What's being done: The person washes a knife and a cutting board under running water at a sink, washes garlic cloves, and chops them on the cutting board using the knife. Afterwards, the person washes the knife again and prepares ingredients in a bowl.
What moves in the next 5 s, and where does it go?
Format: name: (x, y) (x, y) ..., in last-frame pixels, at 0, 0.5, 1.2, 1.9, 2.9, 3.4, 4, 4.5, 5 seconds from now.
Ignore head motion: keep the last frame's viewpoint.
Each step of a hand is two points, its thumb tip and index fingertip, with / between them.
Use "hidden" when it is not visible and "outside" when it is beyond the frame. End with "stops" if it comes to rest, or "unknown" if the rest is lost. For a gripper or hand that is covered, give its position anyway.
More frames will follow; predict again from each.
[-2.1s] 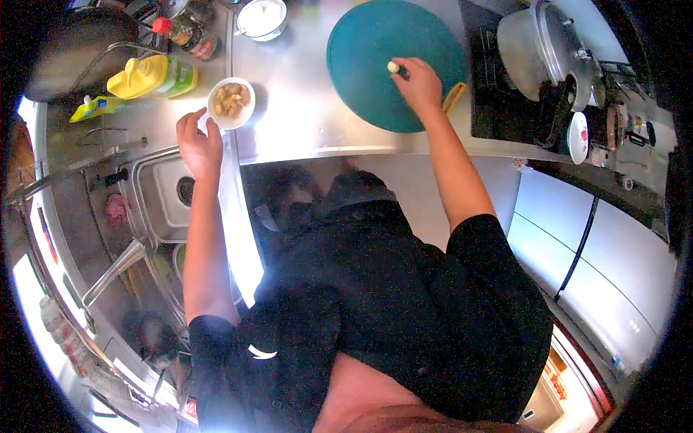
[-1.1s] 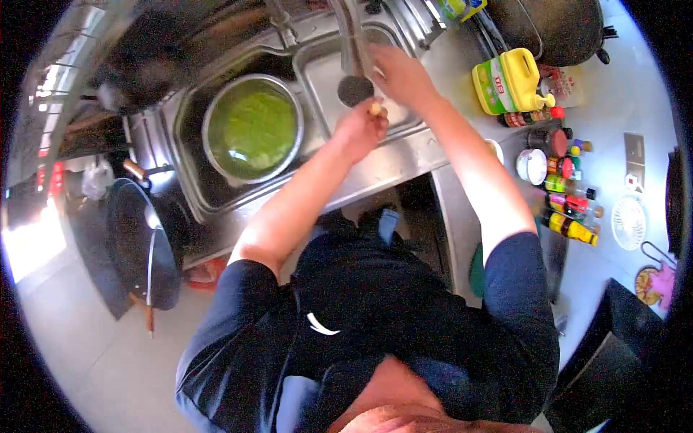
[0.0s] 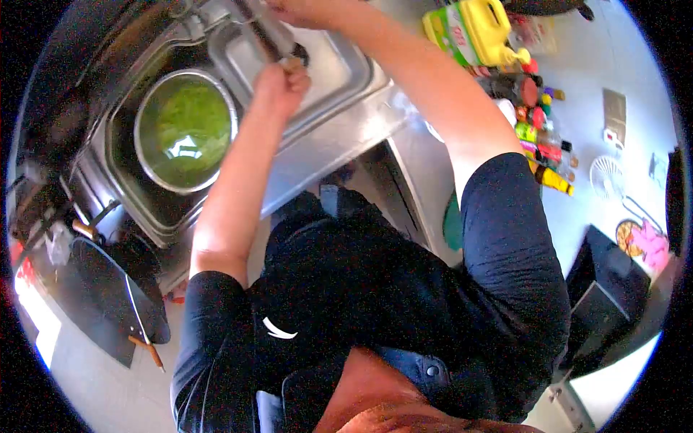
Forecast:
peeled garlic clove: hidden hidden (450, 105) hidden (291, 71) (282, 81) hidden hidden hidden
left hand: (288, 58)/(286, 60) (283, 45)/(290, 57) (303, 58)/(306, 59) (319, 46)/(329, 57) (288, 58)/(295, 56) (278, 60)/(284, 69) (277, 75)/(271, 78) (285, 81)/(289, 76) (287, 97)/(281, 85)
right hand: (268, 12)/(263, 7) (462, 105)/(464, 98) (451, 109)/(451, 106) (324, 62)/(326, 47) (227, 18)/(226, 14) (245, 4)/outside (360, 110)/(359, 101) (413, 258)/(415, 248) (396, 305)/(397, 301)

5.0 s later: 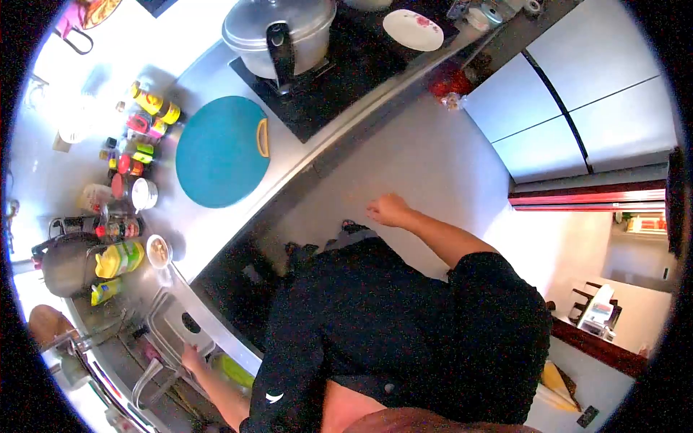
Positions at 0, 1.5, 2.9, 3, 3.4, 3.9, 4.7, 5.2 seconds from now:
clear plastic wrap: hidden hidden (470, 19) (470, 19) (470, 21) (484, 13) (498, 39) (488, 4)
left hand: (191, 342)/(188, 344) (229, 169)/(214, 166) (384, 184)/(385, 175) (407, 186)/(404, 191) (424, 178)/(420, 184) (424, 171)/(420, 177) (429, 172)/(425, 179) (437, 180)/(432, 186)
right hand: (368, 214)/(367, 210) (470, 189)/(466, 190) (487, 31)/(489, 26) (484, 26)/(486, 23) (481, 23)/(481, 25) (484, 17)/(483, 14) (506, 36)/(505, 36) (484, 12)/(480, 3)

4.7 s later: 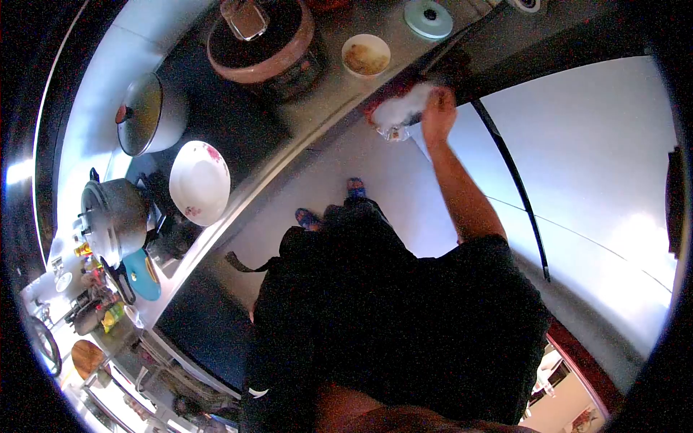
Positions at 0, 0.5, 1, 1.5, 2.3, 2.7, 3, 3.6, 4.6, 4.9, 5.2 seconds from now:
clear plastic wrap: (403, 106) (403, 16) (412, 23) (408, 25) (408, 25) (408, 25) (408, 25) hidden hidden hidden hidden
ceramic bowl of pale sliced food: (366, 55) (366, 55) (366, 55) (366, 55) (319, 123) (231, 316) (232, 329) (235, 337) (242, 339) (241, 315) (235, 301)
left hand: (265, 301)/(267, 300) (275, 307)/(275, 306) (274, 305)/(274, 304) (275, 306)/(275, 303) (257, 307)/(260, 302) (233, 346)/(218, 326) (240, 353)/(229, 335) (245, 357)/(239, 344) (262, 359)/(245, 346) (258, 330)/(245, 324) (247, 307)/(239, 309)
right hand: (430, 91)/(431, 89) (393, 35)/(385, 16) (406, 42)/(405, 24) (394, 41)/(404, 31) (341, 123)/(341, 99) (228, 318)/(217, 302) (223, 337)/(214, 320) (216, 339)/(217, 327) (246, 262)/(249, 257) (256, 235)/(257, 230) (248, 226)/(250, 220)

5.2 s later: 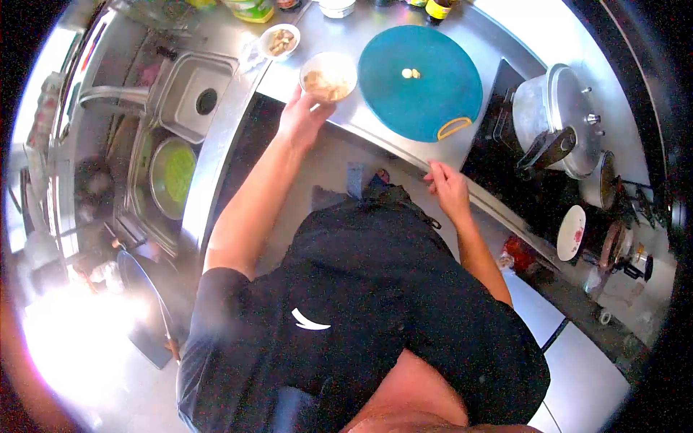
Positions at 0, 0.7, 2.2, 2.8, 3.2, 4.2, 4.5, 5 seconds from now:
ceramic bowl of pale sliced food: (328, 78) (334, 41) (331, 57) stops
black-handled kitchen knife: hidden hidden hidden (86, 27) (86, 27) (85, 26) (86, 31) (315, 23)
left hand: (319, 93)/(316, 77) (326, 45)/(323, 41) (227, 112)/(221, 106) (197, 139)/(193, 136) (173, 137)/(170, 133) (143, 158)/(145, 155) (145, 155)/(147, 152) (208, 99)/(212, 93)
right hand: (434, 164)/(429, 163) (424, 143)/(423, 148) (403, 121)/(402, 123) (349, 78)/(349, 83) (112, 16)/(114, 4) (98, 21)/(103, 15) (88, 14)/(92, 9) (307, 80)/(324, 60)

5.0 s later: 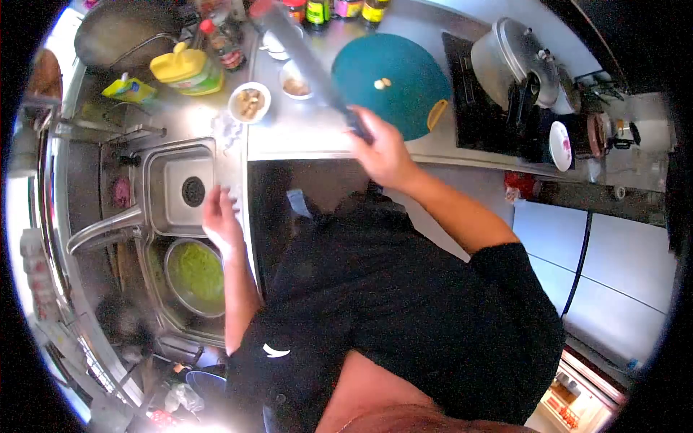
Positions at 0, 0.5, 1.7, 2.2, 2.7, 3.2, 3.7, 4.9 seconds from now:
black-handled kitchen knife: (314, 71) (447, 105) (422, 101) (419, 103) (420, 103) (418, 100) (409, 93) (419, 100)
left hand: (224, 194)/(219, 185) (392, 87)/(389, 80) (394, 88)/(396, 85) stops
right hand: (346, 137)/(345, 109) (454, 138)/(455, 129) (433, 127)/(432, 123) (431, 127)/(430, 123) (432, 128)/(430, 124) (431, 126)/(429, 122) (421, 117)/(421, 116) (431, 126)/(429, 122)

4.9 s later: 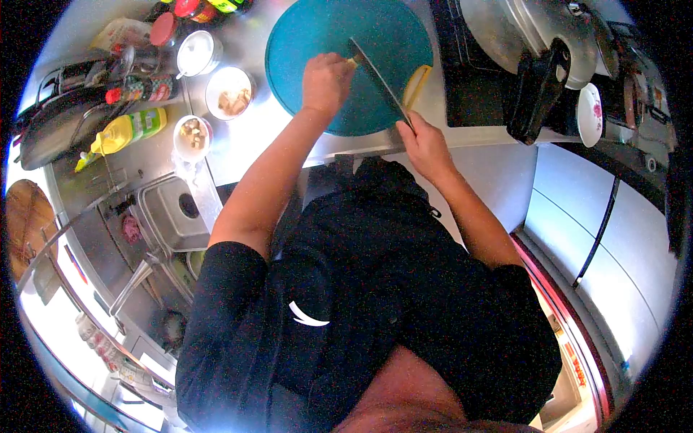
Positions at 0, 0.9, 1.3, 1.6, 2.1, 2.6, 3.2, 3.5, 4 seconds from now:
peeled garlic clove: (352, 61) (351, 62) (351, 61) (351, 61) hidden hidden hidden (330, 53) (320, 50)
black-handled kitchen knife: (382, 82) (369, 71) (375, 74) (373, 74) (370, 73) (356, 73) (377, 68) (382, 69) (373, 78)
left hand: (351, 69)/(350, 67) (351, 69)/(351, 68) (350, 70)/(349, 70) (348, 70)/(348, 69) (350, 70)/(353, 64) (349, 75)/(349, 69) (339, 61)/(334, 52) (332, 59)/(327, 48) (315, 45)/(309, 35)
right hand: (400, 125)/(401, 111) (386, 111)/(390, 103) (393, 117)/(396, 108) unknown

